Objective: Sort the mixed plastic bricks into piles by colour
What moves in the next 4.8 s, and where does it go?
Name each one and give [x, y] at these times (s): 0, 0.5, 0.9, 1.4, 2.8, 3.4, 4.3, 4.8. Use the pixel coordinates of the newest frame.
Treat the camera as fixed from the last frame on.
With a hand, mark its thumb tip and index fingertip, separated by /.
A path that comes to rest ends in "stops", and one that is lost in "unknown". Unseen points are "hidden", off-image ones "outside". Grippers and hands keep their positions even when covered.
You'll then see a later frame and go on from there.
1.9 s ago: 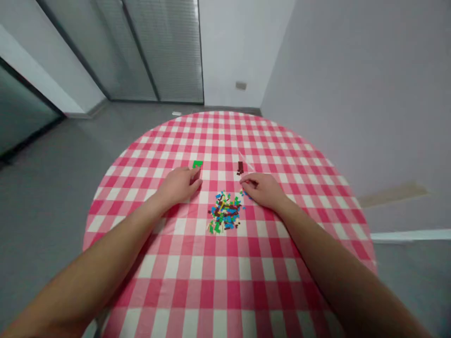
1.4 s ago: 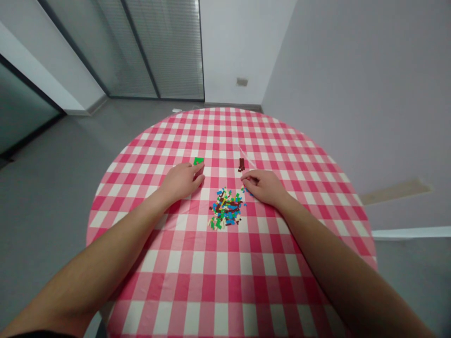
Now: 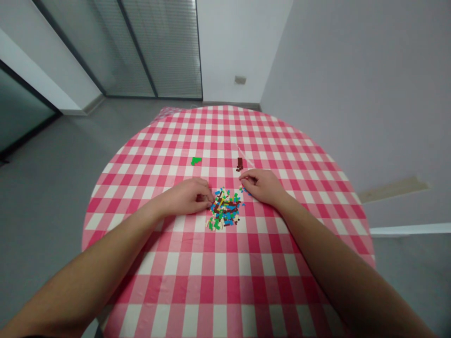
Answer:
small green brick: [211, 223] [210, 225] [211, 224] [214, 214] [198, 164] [199, 164] hidden hidden
left hand: [211, 203]/[212, 207] [209, 225]/[211, 230] [209, 225]/[208, 230] [214, 211]/[213, 216] [196, 174]/[200, 174] [196, 175]/[201, 174] [195, 172]/[196, 172] [196, 173]/[201, 170]

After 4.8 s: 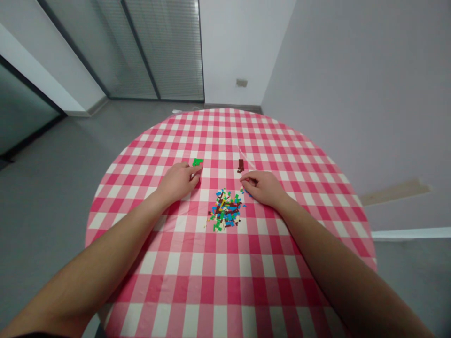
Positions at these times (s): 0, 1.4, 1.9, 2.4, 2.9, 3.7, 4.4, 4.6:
small green brick: [216, 228] [218, 230] [221, 225] [202, 184] [201, 184] [194, 169] [198, 170] [199, 169]
left hand: [198, 174]/[202, 171] [215, 229]/[216, 236] [219, 224]/[223, 232] [200, 185]/[201, 188] [202, 186]/[199, 186] [193, 168]/[192, 170] [197, 172]/[198, 173] [198, 175]/[201, 174]

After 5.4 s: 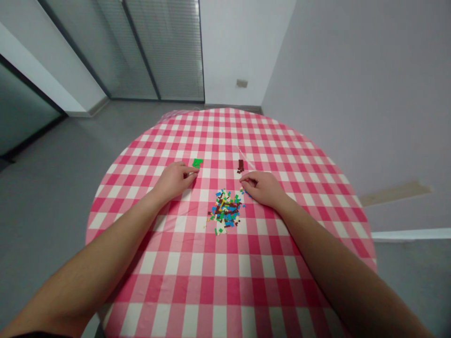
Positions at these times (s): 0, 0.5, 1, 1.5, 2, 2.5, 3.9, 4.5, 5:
small green brick: hidden [237, 198] [237, 198] [237, 198] [236, 197] [225, 192] [192, 167] stops
left hand: [196, 174]/[198, 171] [196, 173]/[197, 172] [209, 187]/[213, 188] [217, 198]/[221, 197] [217, 198]/[221, 198] [221, 197]/[224, 197] [188, 167]/[189, 171] [195, 169]/[193, 173] [212, 190]/[215, 193]
right hand: [244, 183]/[239, 183] [244, 183]/[240, 183] [244, 183]/[240, 183] [245, 190]/[237, 189] [239, 196]/[232, 199] [230, 194]/[227, 195] [239, 185]/[233, 185] [241, 186]/[234, 185] [239, 202]/[233, 204]

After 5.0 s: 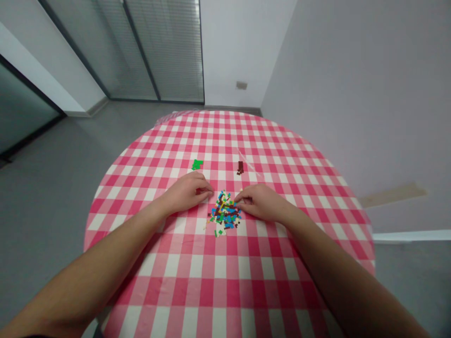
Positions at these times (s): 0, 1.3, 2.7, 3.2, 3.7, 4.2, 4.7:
small green brick: [236, 204] [227, 196] [197, 172] [192, 170] stops
left hand: [211, 192]/[214, 195] [226, 198]/[226, 198] [198, 173]/[195, 174] [188, 171]/[190, 172] [190, 169]/[189, 174] [207, 182]/[207, 186] [213, 196]/[224, 197]
right hand: [239, 204]/[233, 206] [227, 197]/[230, 198] [234, 188]/[235, 189] [235, 188]/[235, 189] [235, 188]/[235, 189] [237, 189]/[234, 189] [232, 195]/[225, 191]

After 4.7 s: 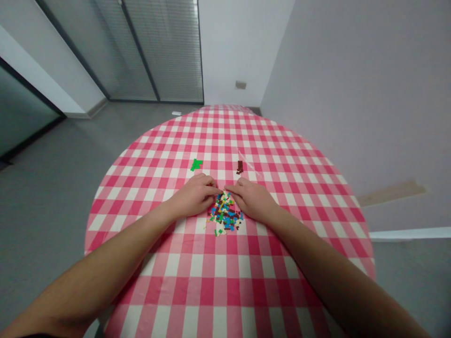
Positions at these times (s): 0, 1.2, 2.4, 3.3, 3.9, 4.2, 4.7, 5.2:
left hand: [213, 195]/[224, 196] [214, 196]/[221, 199] [214, 197]/[221, 200] [214, 197]/[221, 200] [215, 195]/[221, 198] [224, 198]/[233, 192] [228, 203]/[234, 193] [223, 195]/[223, 198]
right hand: [232, 194]/[225, 190] [236, 199]/[229, 199] [238, 207]/[231, 205] [240, 205]/[238, 209] [234, 190]/[230, 190] [237, 186]/[230, 184] [238, 185]/[232, 183] [232, 189]/[231, 191]

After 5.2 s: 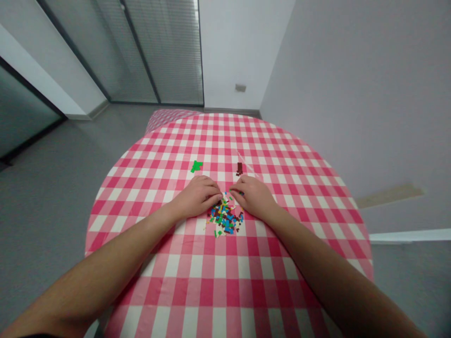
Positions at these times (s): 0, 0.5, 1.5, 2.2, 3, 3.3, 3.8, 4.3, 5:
small green brick: [230, 196] [224, 194] [224, 195] [224, 194] [201, 175] [201, 173] [200, 171] stops
left hand: [223, 197]/[223, 199] [223, 196]/[224, 197] [224, 196]/[225, 197] [223, 195]/[224, 194] [201, 181]/[201, 183] stops
right hand: [232, 191]/[231, 193] [228, 193]/[226, 195] [227, 194]/[224, 197] [227, 194]/[221, 197] [233, 191]/[226, 182] stops

